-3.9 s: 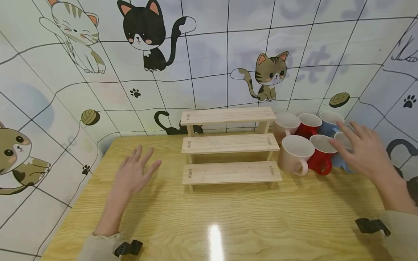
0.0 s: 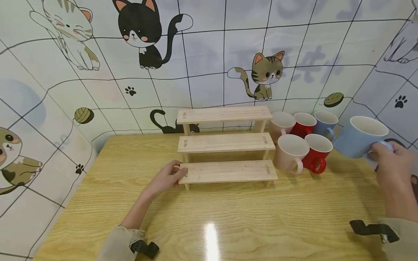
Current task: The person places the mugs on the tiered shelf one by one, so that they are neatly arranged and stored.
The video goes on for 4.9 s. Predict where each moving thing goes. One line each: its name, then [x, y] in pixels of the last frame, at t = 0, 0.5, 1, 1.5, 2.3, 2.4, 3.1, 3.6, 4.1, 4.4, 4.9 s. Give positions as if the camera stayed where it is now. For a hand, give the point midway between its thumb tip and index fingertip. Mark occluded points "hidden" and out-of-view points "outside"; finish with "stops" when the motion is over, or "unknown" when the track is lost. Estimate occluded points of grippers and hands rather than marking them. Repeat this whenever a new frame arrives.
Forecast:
light blue mug: [361, 137] [340, 130] [317, 123] [293, 115] [241, 112] [236, 112] [213, 107] [203, 102] [199, 99] stops

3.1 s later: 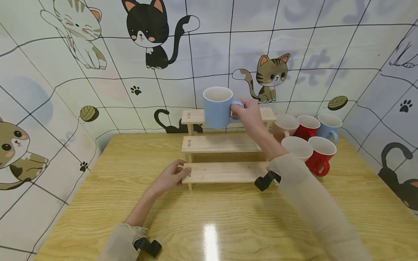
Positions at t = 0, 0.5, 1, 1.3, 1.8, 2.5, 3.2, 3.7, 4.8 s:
light blue mug: [217, 107] [208, 102] [204, 100] stops
right hand: [240, 110] [229, 104] [225, 100] [223, 100] [222, 99] [244, 98] [278, 100] [308, 109] [345, 136]

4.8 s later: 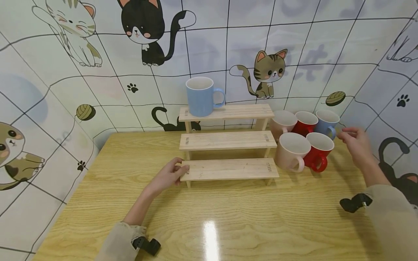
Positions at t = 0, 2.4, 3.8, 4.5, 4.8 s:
light blue mug: [326, 122] hidden hidden [279, 104] [269, 105]

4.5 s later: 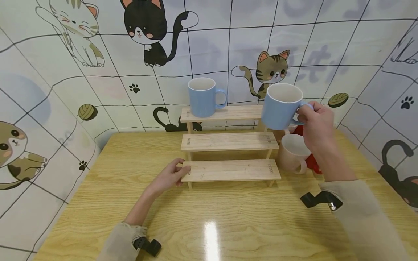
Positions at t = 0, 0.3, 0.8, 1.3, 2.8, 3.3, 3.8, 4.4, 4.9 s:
light blue mug: [281, 106] [271, 107] [262, 102] [253, 98] [248, 96] stops
right hand: [305, 111] [294, 110] [284, 106] [275, 99] [268, 94] [291, 90] [318, 101] [340, 123] [347, 140]

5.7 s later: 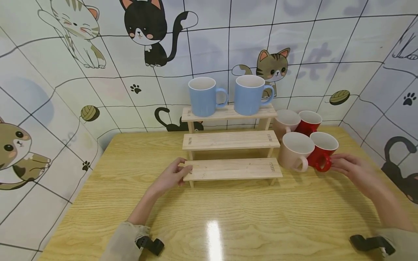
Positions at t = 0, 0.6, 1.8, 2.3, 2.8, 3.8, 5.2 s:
red mug: [321, 150] [322, 150] hidden [334, 132] [298, 133] [243, 140] [205, 130]

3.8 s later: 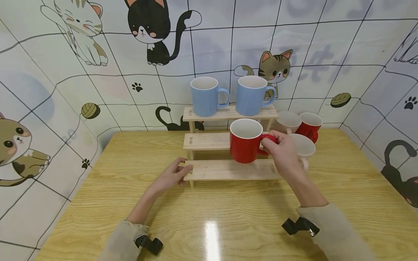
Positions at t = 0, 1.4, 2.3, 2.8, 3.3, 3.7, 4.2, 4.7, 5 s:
red mug: [246, 141] [206, 130] stops
right hand: [267, 144] [228, 129] [225, 127] [235, 127] [252, 130] [270, 129] [304, 123] [327, 128] [327, 132]

